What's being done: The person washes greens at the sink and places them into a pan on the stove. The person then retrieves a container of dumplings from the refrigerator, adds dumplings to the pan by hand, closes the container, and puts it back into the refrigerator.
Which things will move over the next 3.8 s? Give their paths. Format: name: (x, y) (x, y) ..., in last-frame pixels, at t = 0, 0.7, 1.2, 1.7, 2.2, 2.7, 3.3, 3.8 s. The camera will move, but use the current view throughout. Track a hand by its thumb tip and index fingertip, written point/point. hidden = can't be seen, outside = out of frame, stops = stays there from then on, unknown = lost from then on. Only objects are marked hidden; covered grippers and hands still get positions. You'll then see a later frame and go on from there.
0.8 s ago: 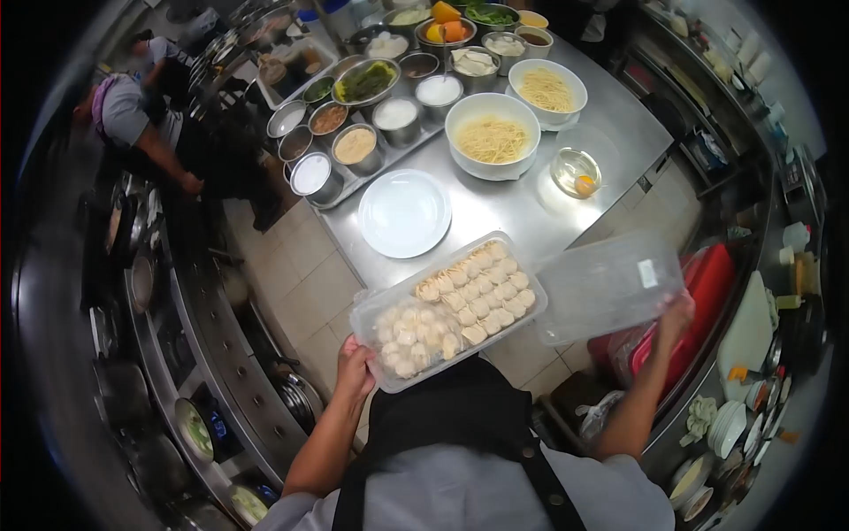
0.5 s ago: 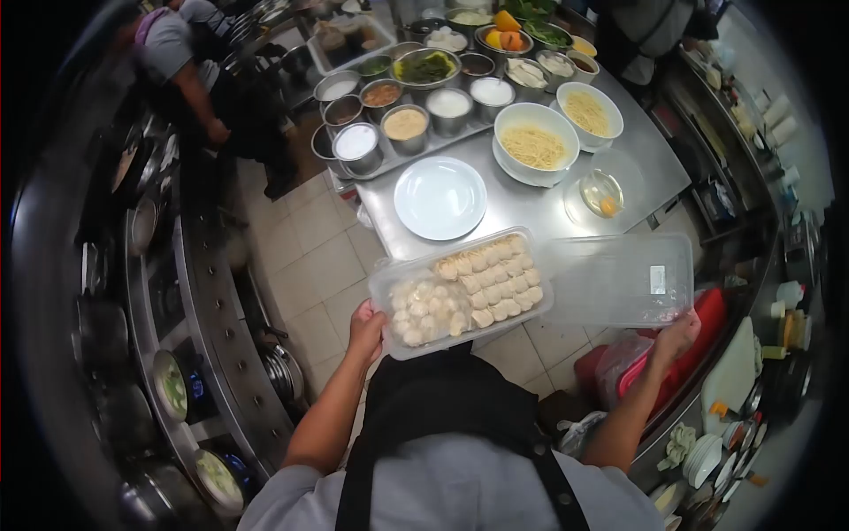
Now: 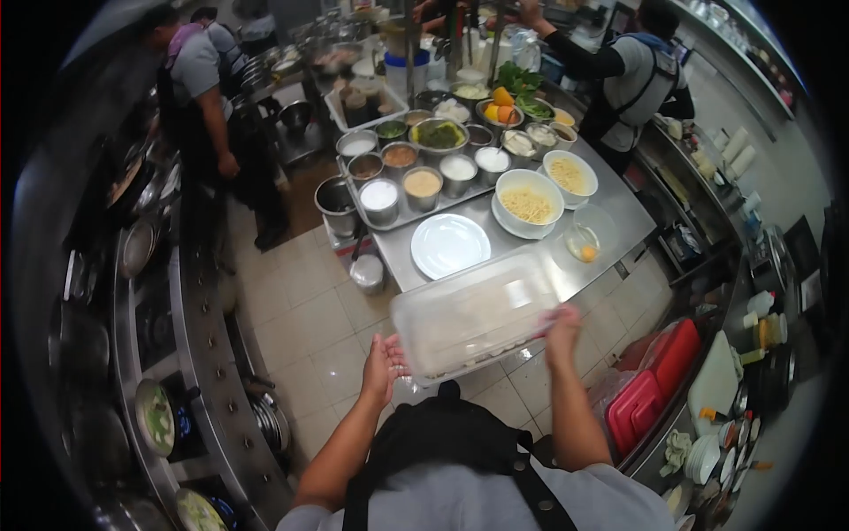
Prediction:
clear plastic container of dumplings: (475, 328) (476, 327) (478, 327) (479, 348) (336, 419) outside outside outside
clear plastic lid with white label: (478, 316) (476, 320) (477, 322) (477, 346) (333, 418) outside outside outside
gray refrigerator door: hidden hidden hidden hidden hidden hidden outside (654, 515)
left hand: (384, 337)/(402, 339) (410, 350)/(398, 331) (413, 368)/(409, 360) (428, 391)/(422, 386) (363, 528)/outside outside outside (385, 484)/(392, 468)
right hand: (571, 306)/(562, 307) (550, 324)/(554, 322) (543, 323)/(541, 318) (550, 339)/(534, 333) (434, 413)/(400, 398) (267, 501)/(258, 500) (196, 523)/outside outside

